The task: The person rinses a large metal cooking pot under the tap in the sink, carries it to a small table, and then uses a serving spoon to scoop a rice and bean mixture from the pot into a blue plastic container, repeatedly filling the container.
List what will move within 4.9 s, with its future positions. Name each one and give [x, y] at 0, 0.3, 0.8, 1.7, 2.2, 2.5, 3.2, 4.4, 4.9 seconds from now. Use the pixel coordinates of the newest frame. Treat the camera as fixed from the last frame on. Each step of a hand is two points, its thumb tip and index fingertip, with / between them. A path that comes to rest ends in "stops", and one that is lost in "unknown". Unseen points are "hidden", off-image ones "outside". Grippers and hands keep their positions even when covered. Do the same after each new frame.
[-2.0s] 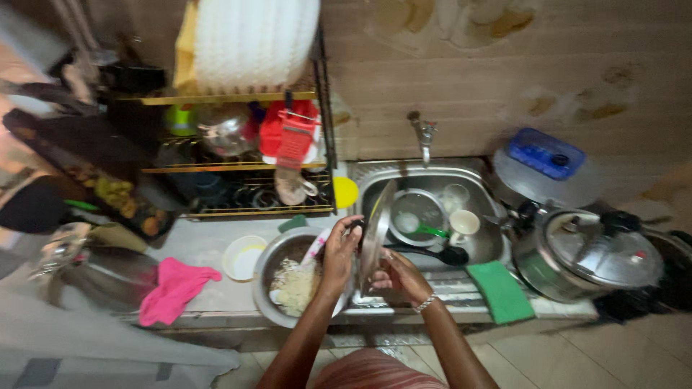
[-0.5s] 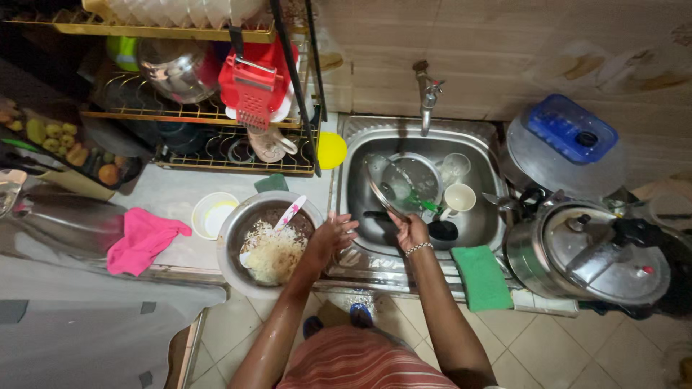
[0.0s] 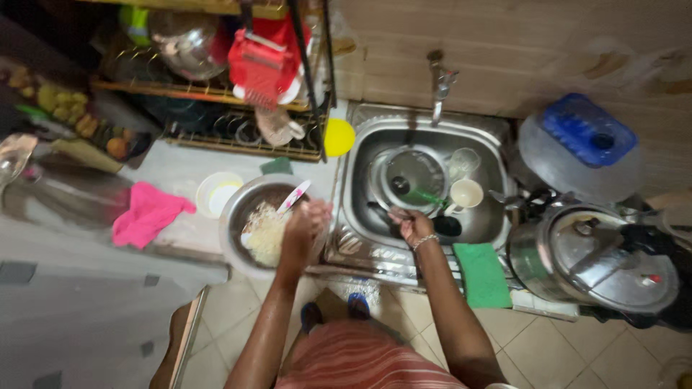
white serving spoon with pink pattern: [290, 201] [290, 201] [290, 201] [260, 223] [300, 205] [304, 204] [294, 194] [297, 219] [302, 200]
left hand: [305, 209]/[322, 204] [215, 222]/[227, 213] [223, 241]/[213, 232] [231, 242]/[208, 231] [233, 228]/[211, 202] [225, 232]/[202, 206] [227, 232]/[205, 202] [227, 218]/[220, 199] [224, 220]/[213, 198]
right hand: [408, 205]/[396, 205] [408, 201]/[405, 199] [352, 220]/[350, 209] [287, 249]/[282, 234] [301, 251]/[307, 214] [294, 241]/[309, 209] [299, 225]/[298, 199] [302, 257]/[292, 227] [299, 245]/[312, 218]

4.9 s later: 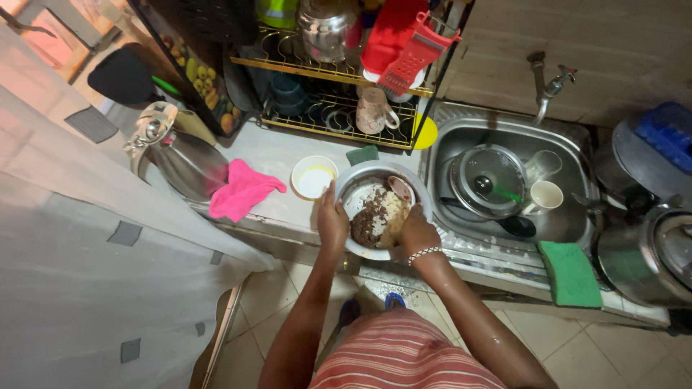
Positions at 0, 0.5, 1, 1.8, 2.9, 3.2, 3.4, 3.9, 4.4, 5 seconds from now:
white serving spoon with pink pattern: [401, 189] [365, 201] [395, 187] [387, 187] [362, 210] [370, 192] [363, 205] [365, 217] [388, 193] [400, 194]
right hand: [406, 230]/[419, 205] [379, 226]/[380, 207] [407, 213]/[411, 208] [402, 209]/[403, 204] [387, 240]/[378, 215] [394, 223]/[384, 202] [385, 236]/[375, 211] [387, 241]/[376, 219] [417, 221]/[402, 197] [417, 224]/[410, 198]

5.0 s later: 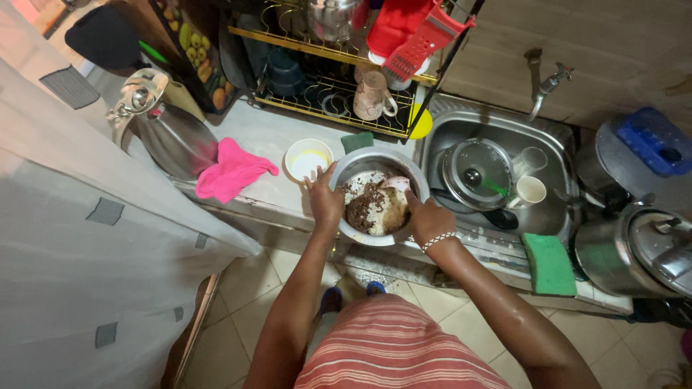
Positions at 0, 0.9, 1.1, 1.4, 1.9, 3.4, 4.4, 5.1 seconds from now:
white serving spoon with pink pattern: [399, 186] [379, 181] [391, 180] [396, 186] [405, 196] [396, 191] [384, 177] [392, 206]
left hand: [337, 189]/[335, 163] [339, 190]/[336, 163] [338, 190]/[335, 164] [339, 191]/[336, 164] [340, 192]/[337, 167] [335, 192]/[349, 164] [336, 198]/[337, 168] [339, 190]/[336, 164]
right hand: [413, 217]/[408, 190] [400, 212]/[386, 186] [411, 205]/[397, 184] [409, 226]/[403, 196] [420, 232]/[414, 204] [408, 221]/[401, 197] [403, 214]/[391, 185] [416, 233]/[408, 212]

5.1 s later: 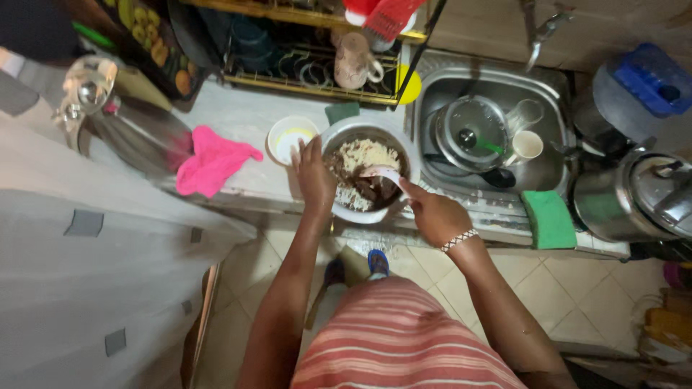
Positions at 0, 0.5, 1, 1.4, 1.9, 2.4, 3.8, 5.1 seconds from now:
white serving spoon with pink pattern: [385, 174] [372, 178] [364, 171] [370, 185] [389, 181] [399, 180] [382, 170] [381, 186]
left hand: [325, 161]/[317, 133] [321, 167]/[316, 135] [319, 169]/[315, 136] [320, 170]/[315, 138] [320, 170]/[315, 139] [321, 171]/[317, 139] [322, 171]/[319, 140] [340, 154]/[340, 139]
right hand: [413, 201]/[403, 178] [387, 206]/[383, 180] [382, 206]/[372, 178] [394, 213]/[379, 191] [411, 206]/[400, 189] [426, 200]/[414, 183] [400, 194]/[391, 175] [400, 218]/[399, 203]

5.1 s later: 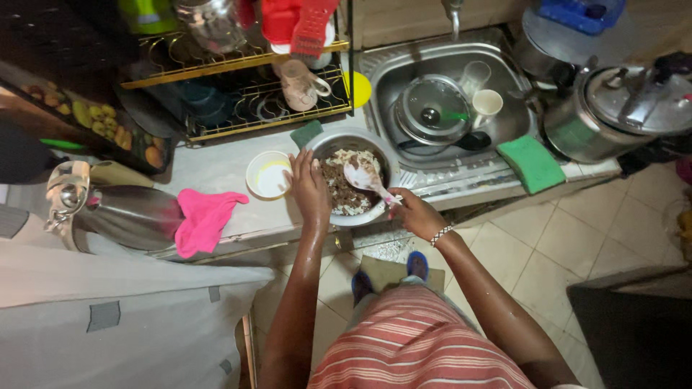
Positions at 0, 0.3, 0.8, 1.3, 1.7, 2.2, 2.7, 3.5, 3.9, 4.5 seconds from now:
metal cooking pot of rice and beans: [349, 176] [342, 162] stops
clear plastic container lid: hidden hidden hidden hidden [597, 104] [597, 104] [597, 104] [597, 101] [604, 107] [615, 110]
left hand: [316, 165]/[312, 152] [351, 161]/[357, 162] [556, 181]/[538, 201] outside outside outside/[691, 123] outside/[663, 111] [619, 121]/[608, 125] [613, 109]/[602, 111] [618, 112]/[612, 110]
right hand: [394, 205]/[390, 191] [418, 211]/[412, 203] [550, 228]/[536, 218] [681, 254]/[662, 240] outside outside/[686, 153] [619, 119]/[609, 124] [600, 113]/[595, 112] [604, 117]/[599, 120] [631, 112]/[619, 114]

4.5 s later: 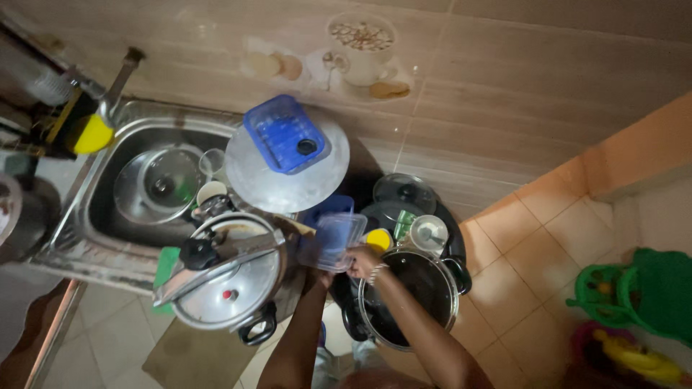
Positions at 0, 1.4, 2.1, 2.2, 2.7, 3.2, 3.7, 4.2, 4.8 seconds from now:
blue plastic container: [328, 219] [356, 229] [134, 251] [114, 270] outside outside outside outside outside
clear plastic container lid: [333, 241] [355, 204] [282, 131] [274, 136] [7, 264] outside outside outside outside
left hand: [322, 245]/[330, 240] [343, 273]/[314, 251] [81, 352]/[83, 322] [50, 374]/[57, 341] outside outside outside outside outside
right hand: [344, 248]/[342, 246] [378, 216]/[359, 198] [309, 123]/[301, 114] [294, 122]/[290, 113] [83, 233]/[78, 217] [6, 252]/[6, 245] outside outside outside

